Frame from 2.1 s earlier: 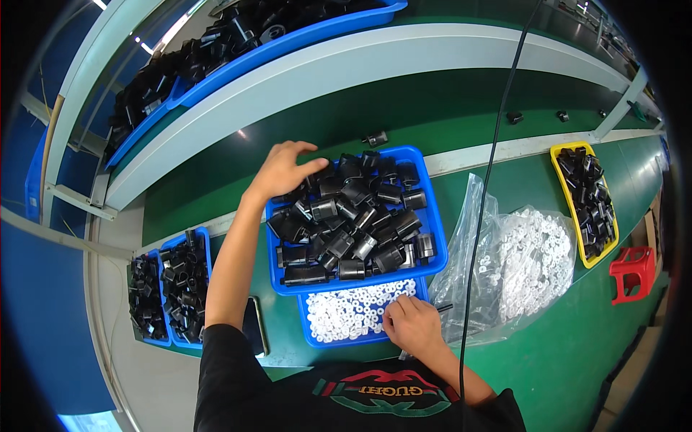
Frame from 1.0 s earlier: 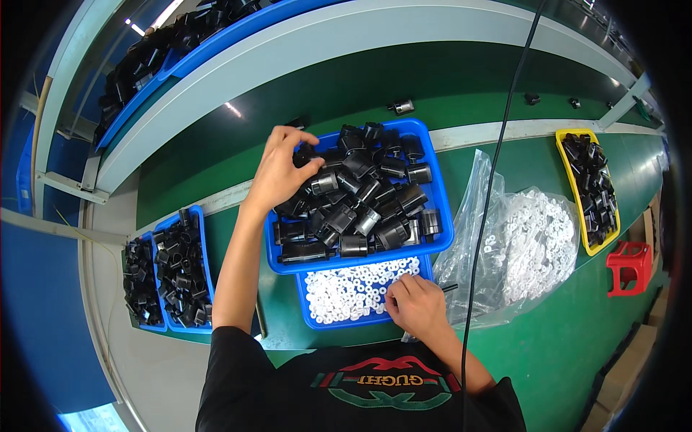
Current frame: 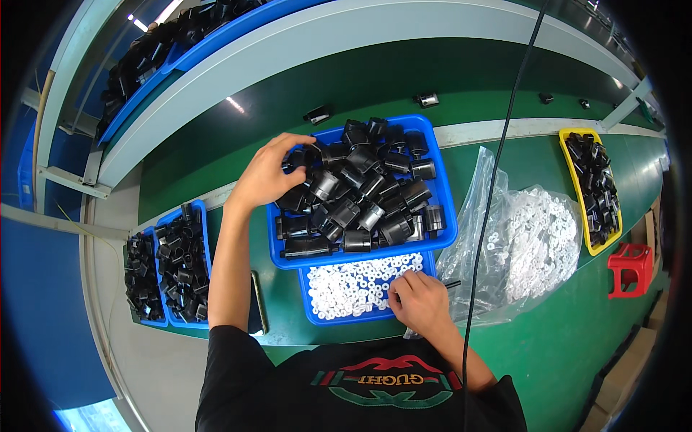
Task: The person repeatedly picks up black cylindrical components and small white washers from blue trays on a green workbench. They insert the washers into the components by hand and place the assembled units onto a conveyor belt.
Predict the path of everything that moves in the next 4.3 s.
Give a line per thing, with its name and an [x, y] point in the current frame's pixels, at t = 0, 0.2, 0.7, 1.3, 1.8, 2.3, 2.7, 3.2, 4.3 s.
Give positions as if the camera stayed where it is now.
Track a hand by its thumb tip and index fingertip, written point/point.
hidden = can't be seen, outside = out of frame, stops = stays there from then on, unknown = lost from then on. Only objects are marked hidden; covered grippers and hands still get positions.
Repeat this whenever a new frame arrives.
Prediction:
black rod tool: [442, 287] [442, 287] [439, 286] [399, 312] [406, 312] [433, 319] [431, 323] [419, 336] [405, 304]
black plastic component: [295, 161] [299, 161] [294, 188] [360, 288] [368, 291] [397, 298] [397, 302] [379, 322] [399, 318]
small white washer: hidden hidden hidden [361, 294] [364, 287] [396, 294] [399, 298] hidden hidden
left hand: [301, 171]/[312, 142] [293, 176]/[306, 146] [300, 201]/[286, 177] [388, 297]/[365, 265] [396, 301]/[375, 259] [339, 293]/[329, 290] [358, 293]/[356, 288] [389, 330]/[401, 283] [410, 323]/[405, 304]
right hand: [396, 292]/[400, 292] [395, 292]/[398, 289] [397, 293]/[391, 281] [362, 310]/[362, 287] [367, 311]/[370, 278] [398, 310]/[400, 284] [403, 311]/[400, 286] [383, 330]/[382, 307] [408, 351]/[432, 345]

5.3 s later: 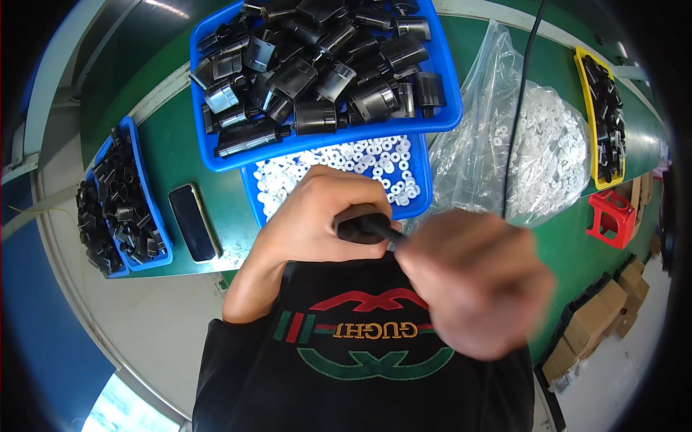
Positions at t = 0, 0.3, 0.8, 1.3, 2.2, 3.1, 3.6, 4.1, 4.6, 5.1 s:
black rod tool: [398, 239] [470, 236] [440, 221] [448, 213] hidden [444, 193] [444, 193] hidden hidden hidden
black plastic component: [361, 225] [317, 240] [328, 249] [335, 236] [246, 162] hidden hidden outside outside hidden
black plastic component: hidden hidden hidden hidden hidden hidden outside [323, 146] [306, 186] [313, 197]
left hand: [380, 252]/[379, 223] [355, 243]/[338, 232] [354, 238]/[361, 212] [353, 232]/[362, 205] [252, 195]/[263, 134] outside outside [337, 174]/[322, 115] [332, 206]/[304, 153] [342, 215]/[300, 167]
right hand: [417, 323]/[452, 317] [511, 352]/[528, 344] [377, 299]/[348, 275] [351, 262]/[346, 240] [422, 256]/[420, 245] [382, 186]/[384, 182] [378, 191]/[372, 179] [374, 182]/[367, 168] [376, 171]/[367, 157] [346, 216]/[351, 182]

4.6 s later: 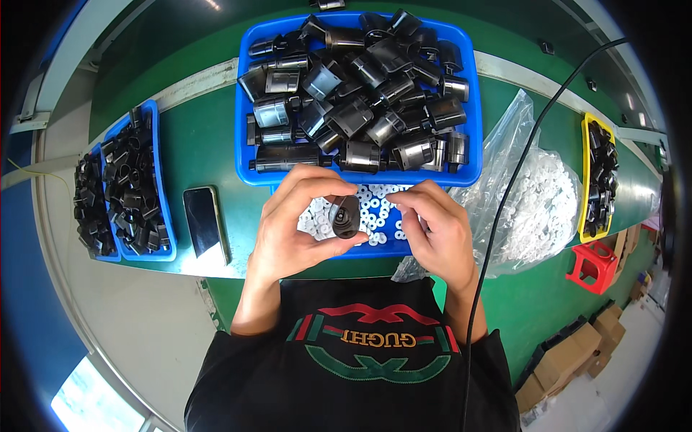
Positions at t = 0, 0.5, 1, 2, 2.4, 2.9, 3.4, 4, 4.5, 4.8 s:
black rod tool: hidden hidden [425, 277] hidden hidden [451, 292] [474, 280] [437, 286] [426, 286] [445, 272]
black plastic component: [345, 216] [347, 227] [354, 242] [397, 238] [389, 286] [402, 274] [391, 270] [406, 278] [401, 281] [389, 275]
small white washer: hidden [392, 232] [352, 240] [389, 237] hidden hidden hidden hidden hidden hidden
left hand: [362, 237]/[350, 187] [370, 246]/[345, 200] [379, 250]/[343, 216] [329, 235]/[349, 201] [354, 289]/[392, 240] [355, 280]/[396, 223] [408, 273]/[398, 259] [425, 274]/[413, 259] [420, 276]/[410, 260] [413, 274]/[403, 257]
right hand: [401, 211]/[397, 198] [378, 249]/[390, 222] [353, 277]/[366, 230] [388, 263]/[396, 228] [395, 290]/[388, 258] [394, 286]/[397, 257] [519, 367]/[511, 367] [438, 342]/[464, 355] [429, 336]/[458, 351] [416, 336]/[448, 338]

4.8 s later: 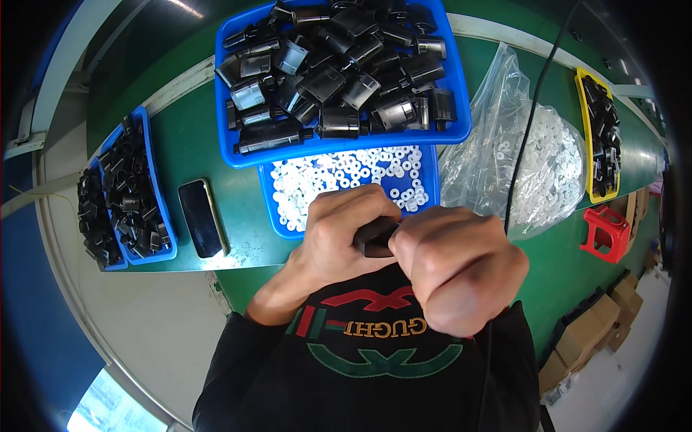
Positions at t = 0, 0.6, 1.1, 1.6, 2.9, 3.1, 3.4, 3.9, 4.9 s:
black rod tool: [435, 224] [470, 194] [463, 196] [454, 194] [429, 184] [427, 181] hidden hidden hidden
black plastic component: [376, 238] [307, 222] outside outside outside outside stops
black plastic component: hidden hidden hidden hidden outside outside [319, 27] [337, 160] [375, 193]
small white washer: hidden hidden hidden hidden hidden hidden hidden [409, 168] [380, 188]
left hand: [408, 239]/[393, 221] [358, 206]/[330, 205] outside outside [341, 5]/outside [335, 2]/outside [325, 49]/[330, 5] [336, 177]/[332, 139] [359, 216]/[340, 158]
right hand: [409, 301]/[448, 302] [460, 249]/[471, 261] [395, 193]/[406, 177] [398, 191]/[394, 174] [371, 184]/[374, 178] [369, 182]/[372, 176] [375, 178]/[374, 168] [403, 182]/[410, 159] [365, 226]/[384, 159]

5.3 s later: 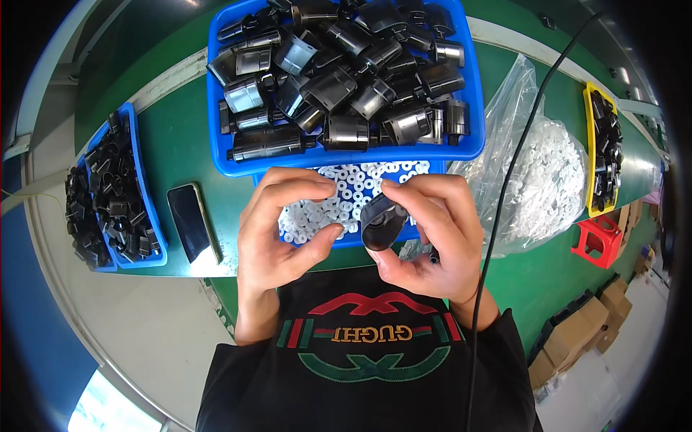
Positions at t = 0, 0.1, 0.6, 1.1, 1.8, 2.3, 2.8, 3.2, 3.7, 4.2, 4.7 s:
black rod tool: [435, 257] [435, 258] [435, 260] hidden hidden hidden hidden hidden hidden hidden [446, 276]
black plastic component: [383, 222] [397, 252] [385, 228] [391, 224] [382, 208] [382, 203] [379, 203] [373, 210] [400, 217] [399, 265] [391, 237]
black smartphone: [195, 225] [195, 225] [195, 225] [195, 225] [195, 225] [195, 225] [195, 225] [213, 200] [244, 207] [240, 217] [240, 217]
blue tray of black parts: [122, 189] [122, 189] [122, 189] [122, 189] [101, 212] [97, 207] stops
blue tray of black parts: [85, 216] [85, 216] [85, 216] [85, 216] [65, 257] [71, 237] [72, 228] stops
left hand: [337, 230]/[323, 189] [340, 230]/[327, 194] [342, 223]/[338, 190] [181, 192]/[168, 189] [143, 204]/[135, 182] [127, 204]/[123, 188] [189, 210]/[156, 200] [240, 191]/[192, 177] [248, 196]/[216, 174] [380, 237]/[405, 166] [413, 228]/[408, 206]
right hand: [378, 244]/[386, 186] [386, 262]/[399, 209] [383, 247]/[389, 192] [407, 231]/[407, 177] [405, 209]/[393, 157] [405, 209]/[397, 153] [403, 211]/[397, 157] [397, 209]/[391, 154] [412, 215]/[415, 163] [415, 241]/[414, 197] [488, 361]/[511, 361]

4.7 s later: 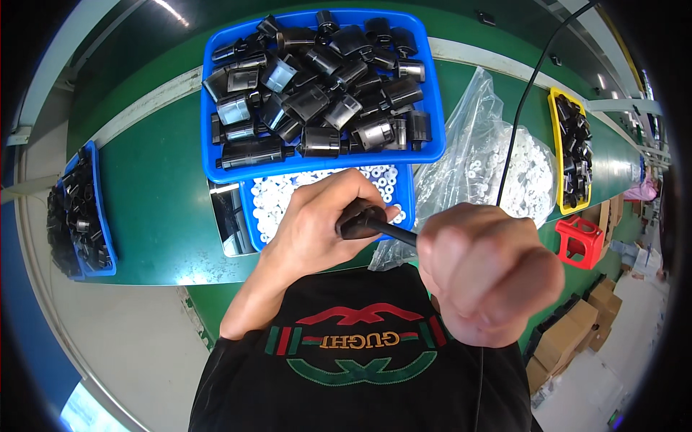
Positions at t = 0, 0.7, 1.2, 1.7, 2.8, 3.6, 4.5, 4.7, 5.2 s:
black rod tool: [402, 234] [438, 213] [464, 197] hidden [426, 216] hidden hidden hidden hidden
black plastic component: [359, 220] [374, 224] [335, 198] [441, 52] [488, 36] stops
black plastic component: hidden hidden hidden hidden hidden [306, 178] [339, 210] [340, 211] [360, 223]
left hand: [383, 226]/[376, 203] [396, 225]/[383, 207] [370, 207]/[353, 183] [317, 201]/[314, 159] [320, 176]/[333, 133] [293, 200]/[300, 132] [327, 232]/[325, 203] [333, 237]/[329, 197] [332, 244]/[333, 177]
right hand: [452, 304]/[481, 315] [403, 265]/[435, 281] [437, 306]/[473, 273] [425, 73]/[431, 46] [359, 207]/[363, 193] [354, 208]/[351, 189] [338, 239]/[352, 188] [339, 239]/[351, 192] [361, 245]/[371, 205]

